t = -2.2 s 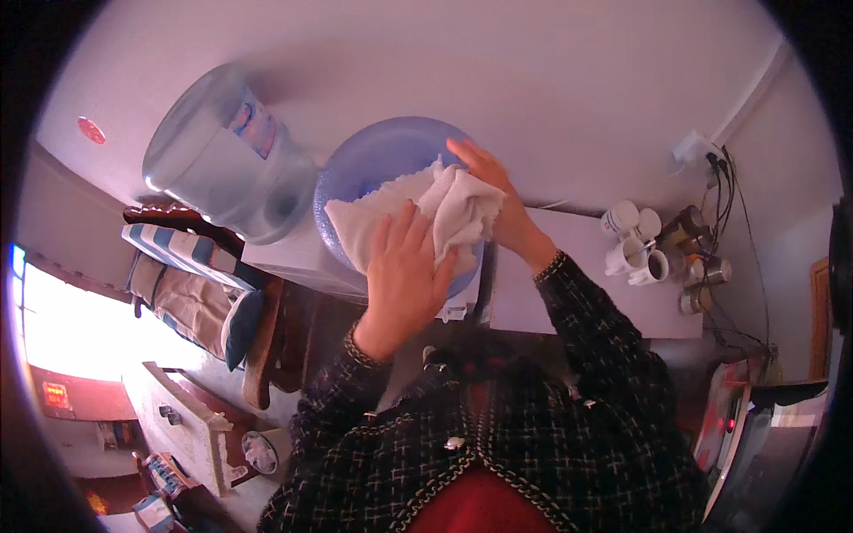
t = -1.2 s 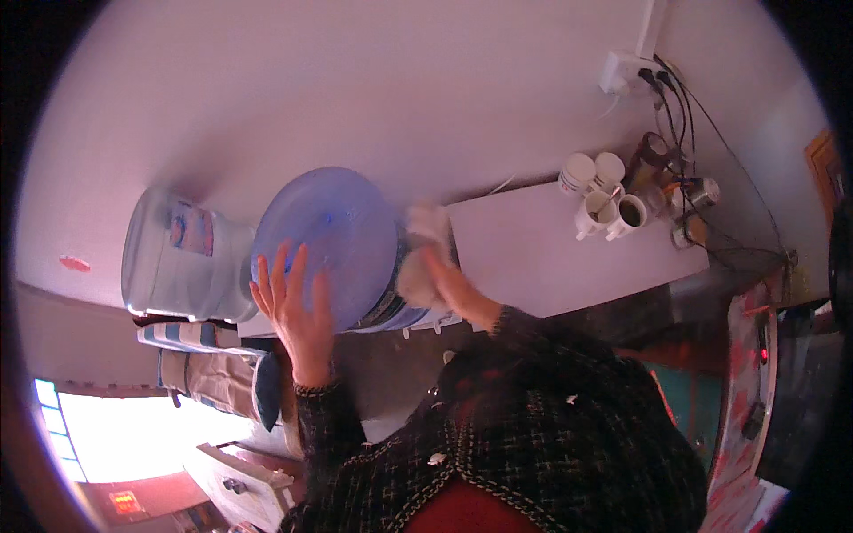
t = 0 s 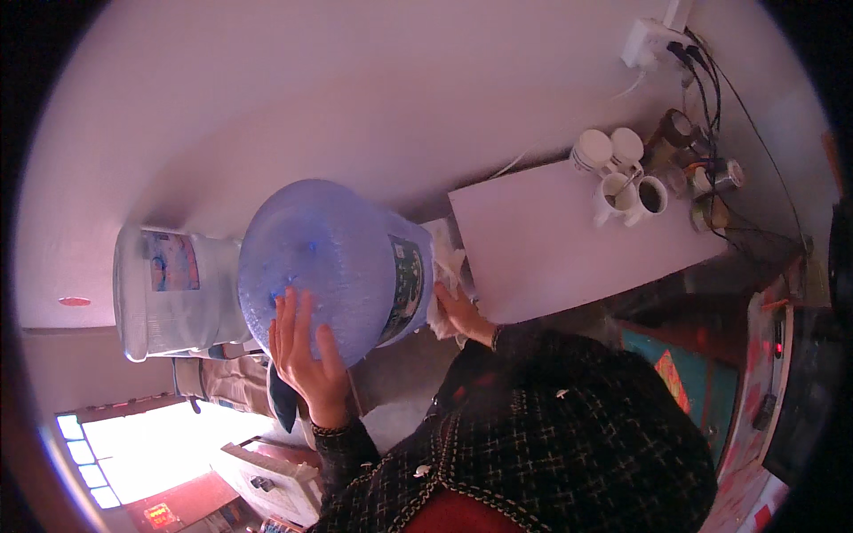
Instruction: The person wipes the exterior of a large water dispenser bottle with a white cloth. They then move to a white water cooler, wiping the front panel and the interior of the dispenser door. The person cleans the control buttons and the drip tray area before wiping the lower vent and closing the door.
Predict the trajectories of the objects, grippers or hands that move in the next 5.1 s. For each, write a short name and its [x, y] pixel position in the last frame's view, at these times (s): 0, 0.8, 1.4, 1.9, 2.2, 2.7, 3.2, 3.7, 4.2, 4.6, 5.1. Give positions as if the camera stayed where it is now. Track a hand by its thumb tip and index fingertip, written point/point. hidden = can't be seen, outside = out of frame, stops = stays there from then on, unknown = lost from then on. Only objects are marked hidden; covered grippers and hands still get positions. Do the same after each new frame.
white cloth: [446, 273] [425, 230] [445, 318] [411, 355] [395, 378] [348, 398] [338, 323] [284, 313] [329, 368] [170, 389] [121, 328]
left hand: [318, 328]/[304, 297] [322, 331]/[303, 304] [319, 325]/[303, 298] [320, 327]/[301, 301] [332, 390]/[309, 373] [334, 385]/[351, 372] [335, 322]/[359, 302] [320, 350]/[315, 321] [316, 367]/[331, 350] [190, 395]/[181, 378] [129, 337]/[123, 312]
right hand: [435, 282]/[434, 268] [419, 216]/[418, 236] [446, 276]/[436, 289] [425, 327]/[410, 333] [415, 361]/[396, 368] [338, 401]/[339, 387] [303, 289]/[291, 261] [317, 294]/[300, 266] [290, 331]/[276, 312] [193, 377]/[179, 352] [136, 334]/[127, 324]

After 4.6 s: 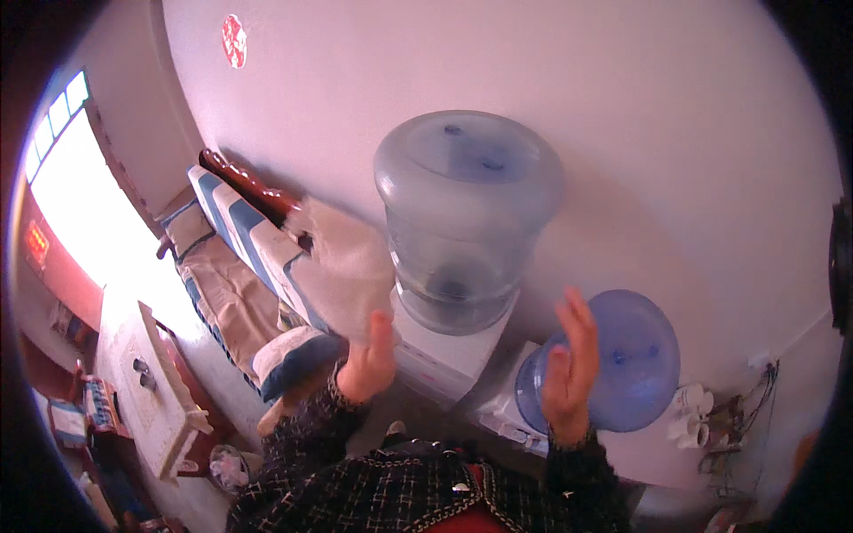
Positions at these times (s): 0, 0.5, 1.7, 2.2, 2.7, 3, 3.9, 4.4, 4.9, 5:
white cloth: [344, 270] [429, 157] [458, 182] [457, 140] [407, 167] [397, 216] [433, 295] [458, 317] [410, 274] [394, 246]
left hand: [383, 314]/[380, 283] [460, 188]/[474, 164] [536, 185]/[554, 193] [495, 130]/[499, 123] [412, 186]/[421, 173] [409, 226]/[428, 225] [436, 295]/[455, 294] [493, 330]/[519, 314] [429, 301]/[431, 277] [410, 257]/[425, 249]
right hand: [554, 342]/[558, 305] [487, 208]/[491, 185] [494, 199]/[502, 184] [489, 193]/[488, 182] [488, 190]/[489, 180] [476, 183]/[478, 177] [482, 184]/[482, 177] [487, 190]/[486, 180] [483, 180]/[482, 174] [487, 181]/[486, 175]

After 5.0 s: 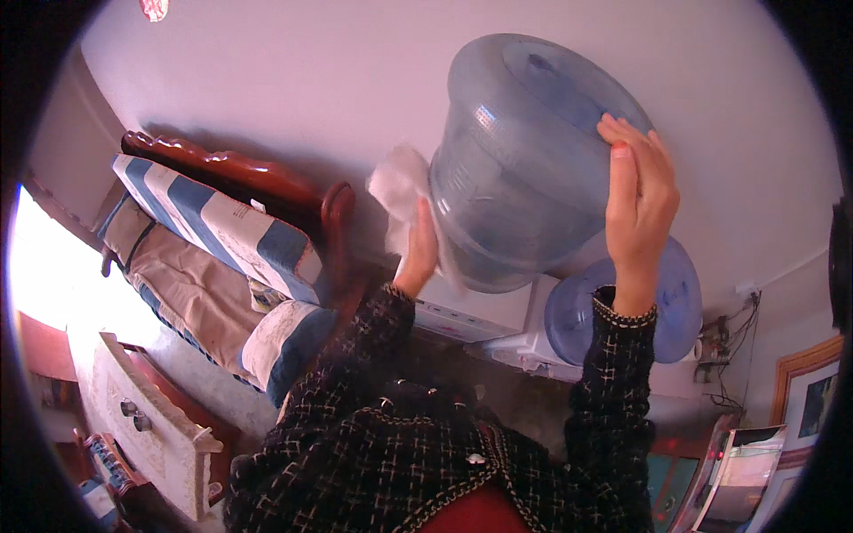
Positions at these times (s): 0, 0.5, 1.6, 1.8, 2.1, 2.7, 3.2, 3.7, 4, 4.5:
white cloth: [403, 197] [418, 212] [499, 307] [452, 310] [409, 276] [429, 193] [410, 228] [461, 306] [471, 302] [536, 237]
left hand: [433, 209]/[437, 194] [414, 176]/[430, 182] [535, 311]/[542, 309] [448, 333]/[458, 311] [431, 305]/[429, 277] [443, 222]/[445, 200] [422, 247]/[420, 228] [488, 341]/[489, 311] [522, 321]/[522, 297] [536, 259]/[535, 241]
right hand: [623, 146]/[609, 133] [622, 141]/[608, 130] [634, 148]/[617, 138] [633, 146]/[615, 134] [637, 143]/[615, 126] [648, 156]/[623, 132] [637, 145]/[613, 127] [600, 140]/[597, 136] [616, 146]/[622, 130] [584, 385]/[584, 376]

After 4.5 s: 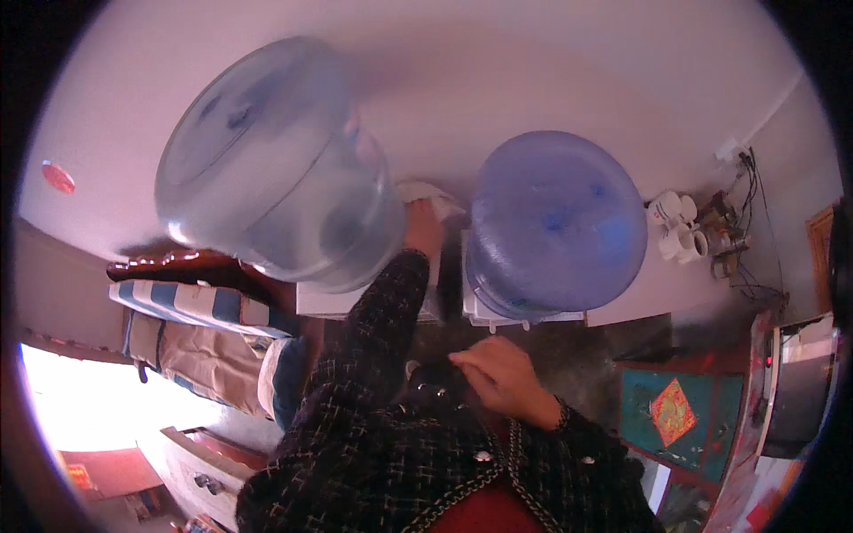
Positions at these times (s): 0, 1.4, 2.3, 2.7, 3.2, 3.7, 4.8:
white cloth: [429, 200] [426, 245] [475, 366] [485, 342] [533, 341] [514, 338] [517, 363]
blue plastic stool: hidden hidden [415, 482] [415, 482] [485, 468] [495, 469] [443, 492]
left hand: [439, 222]/[431, 204] [466, 247]/[449, 226] [447, 360]/[465, 349] [448, 413]/[440, 414] [478, 476]/[473, 474] [493, 491]/[494, 492] [434, 408]/[429, 408]
right hand: [466, 368]/[458, 358] [534, 367]/[525, 360] [476, 355]/[473, 341] [478, 343]/[475, 338] [532, 340]/[527, 335] [516, 340]/[515, 334] [519, 357]/[517, 355]

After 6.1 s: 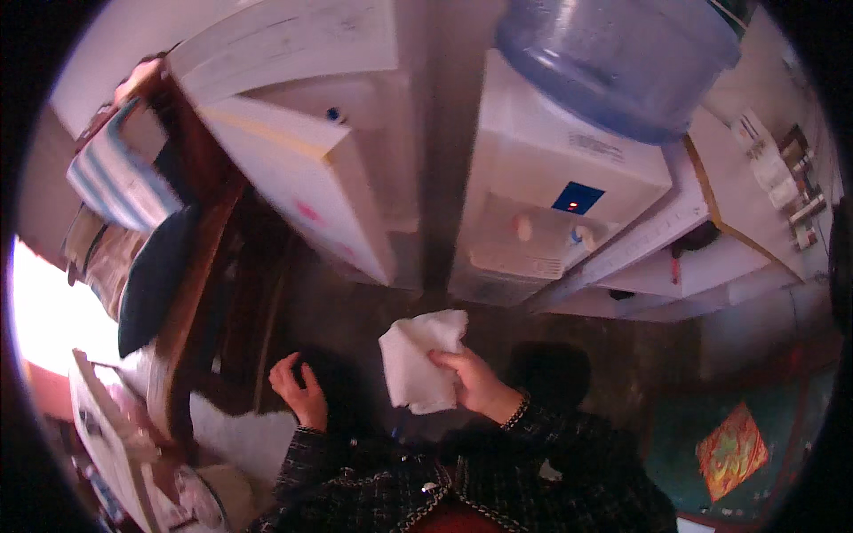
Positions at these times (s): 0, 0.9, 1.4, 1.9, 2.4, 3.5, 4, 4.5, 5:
white cloth: [421, 358] [412, 394] [418, 384] [429, 379] [430, 373] [430, 379] [391, 349] [370, 220] [394, 268]
black smartphone: hidden hidden hidden hidden [236, 461] [131, 313] hidden hidden hidden
white dispenser door with pink flowers: [307, 187] [307, 187] [307, 187] [307, 187] [307, 187] [307, 187] [307, 187] [280, 210] [315, 172]
left hand: [311, 368]/[304, 358] [351, 480]/[356, 475] [344, 491]/[338, 475] [341, 489]/[345, 483] [251, 468]/[261, 462] [137, 319]/[137, 316] [93, 334]/[89, 329] [311, 259]/[293, 219] [355, 219]/[352, 182]
right hand: [434, 350]/[422, 341] [418, 385]/[406, 370] [425, 375]/[416, 359] [437, 371]/[429, 356] [437, 366]/[432, 351] [413, 368]/[413, 360] [402, 351]/[403, 335] [354, 242]/[351, 214] [439, 197]/[430, 185]

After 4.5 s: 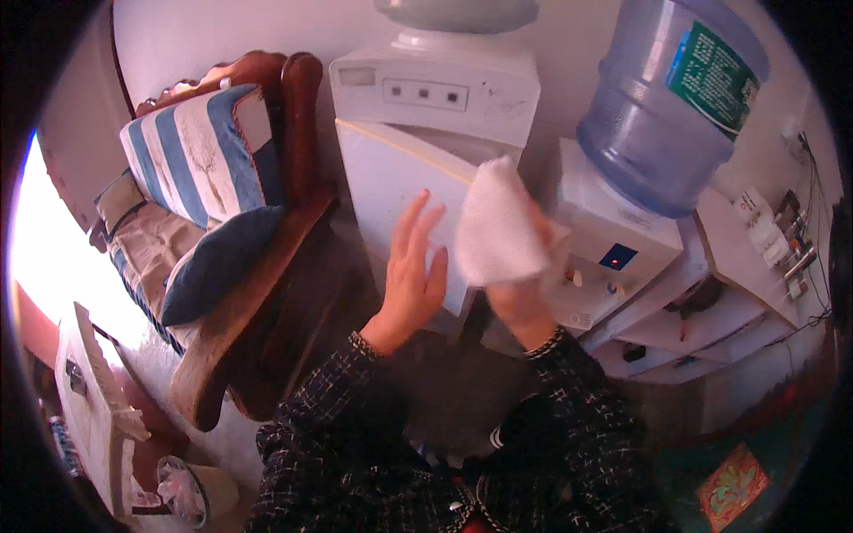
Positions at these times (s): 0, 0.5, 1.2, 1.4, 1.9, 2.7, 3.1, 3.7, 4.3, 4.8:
white cloth: [500, 229] [494, 280] [448, 64] [396, 72] [406, 212] [484, 177] [477, 255] [513, 164] [474, 241] [477, 288]
white dispenser door with pink flowers: [407, 213] [427, 194] stops
left hand: [440, 255]/[443, 214] [461, 238]/[467, 206] [437, 272]/[429, 235] [424, 266]/[420, 240] [375, 253]/[367, 241] [414, 262]/[410, 252] [408, 264]/[409, 259] [425, 269]/[427, 266] [424, 276]/[424, 273] [433, 275]/[434, 273]
right hand: [482, 246]/[486, 222] [542, 225]/[528, 218] [421, 107]/[390, 63] [364, 107]/[335, 74] [389, 235]/[368, 213] [466, 193]/[446, 167] [463, 269]/[446, 250] [499, 187]/[484, 153] [470, 265]/[466, 234] [493, 270]/[476, 271]

